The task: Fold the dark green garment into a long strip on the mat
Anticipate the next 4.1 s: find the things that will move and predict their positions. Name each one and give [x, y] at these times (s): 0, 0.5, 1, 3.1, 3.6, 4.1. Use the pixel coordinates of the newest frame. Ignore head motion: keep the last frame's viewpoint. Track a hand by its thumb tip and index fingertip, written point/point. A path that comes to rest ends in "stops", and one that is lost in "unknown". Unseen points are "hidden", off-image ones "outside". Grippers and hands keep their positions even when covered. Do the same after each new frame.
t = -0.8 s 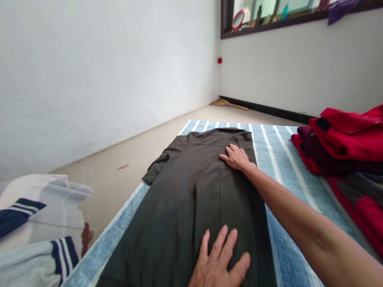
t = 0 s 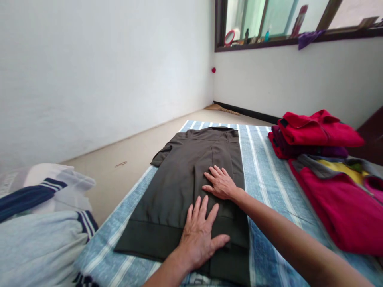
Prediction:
dark green jacket: [196, 187] [195, 187] [195, 189] [194, 174] [196, 166] [194, 166]
left hand: [226, 239]/[218, 207] [227, 238]/[219, 205] [227, 240]/[218, 206] [207, 195]/[203, 182] [210, 179]/[203, 168] [213, 179]/[203, 169]
right hand: [203, 186]/[205, 172] [210, 199]/[211, 186] unknown

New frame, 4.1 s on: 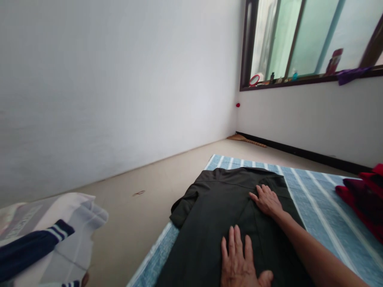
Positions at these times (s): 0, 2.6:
left hand: [275, 274]/[248, 237] [182, 185]/[178, 185]

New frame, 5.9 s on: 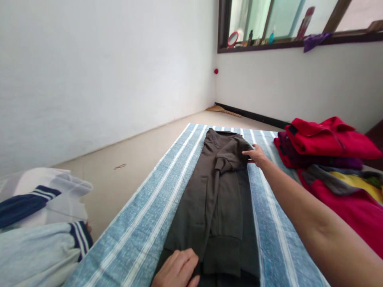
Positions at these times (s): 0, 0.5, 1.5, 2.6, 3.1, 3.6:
dark green jacket: [220, 199] [221, 200] [223, 206] [220, 207] [219, 197] [216, 192]
right hand: [242, 153]/[252, 144] [248, 154]/[254, 144] [219, 197]/[215, 192] [213, 204]/[209, 194] [212, 189]/[214, 179] [209, 174]/[213, 177]

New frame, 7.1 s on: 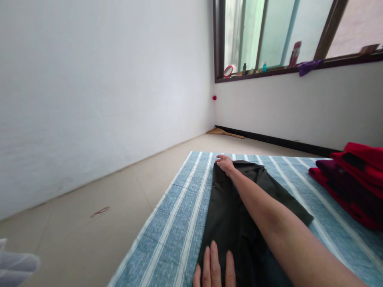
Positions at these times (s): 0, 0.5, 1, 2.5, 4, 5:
dark green jacket: [245, 227] [248, 222] [249, 218] [245, 215] stops
right hand: [215, 159]/[216, 158] [239, 172]/[235, 168] [273, 186]/[274, 181] [296, 190]/[296, 187] stops

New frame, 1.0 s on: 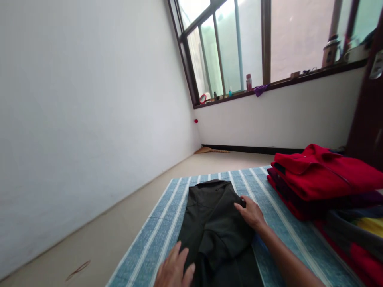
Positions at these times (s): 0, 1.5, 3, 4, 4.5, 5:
dark green jacket: [218, 239] [218, 236] [218, 238] [219, 238] [225, 242] [225, 246]
left hand: [188, 265]/[186, 249] [192, 187]/[189, 187] [193, 183]/[192, 184] [193, 186]/[194, 187] [194, 187]/[195, 188] [197, 189]/[194, 188]
right hand: [236, 203]/[240, 197] [250, 204]/[251, 201] [249, 203]/[250, 200] [253, 201]/[252, 198] [201, 191]/[198, 188] [196, 190]/[199, 189]

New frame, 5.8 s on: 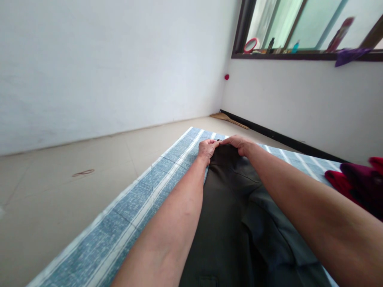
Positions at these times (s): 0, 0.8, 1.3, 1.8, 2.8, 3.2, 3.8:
left hand: [224, 142]/[219, 143] [220, 140]/[219, 144] [221, 147]/[220, 148] [222, 148]/[221, 150] [222, 148]/[221, 150] [222, 145]/[221, 150] [220, 150]/[218, 151]

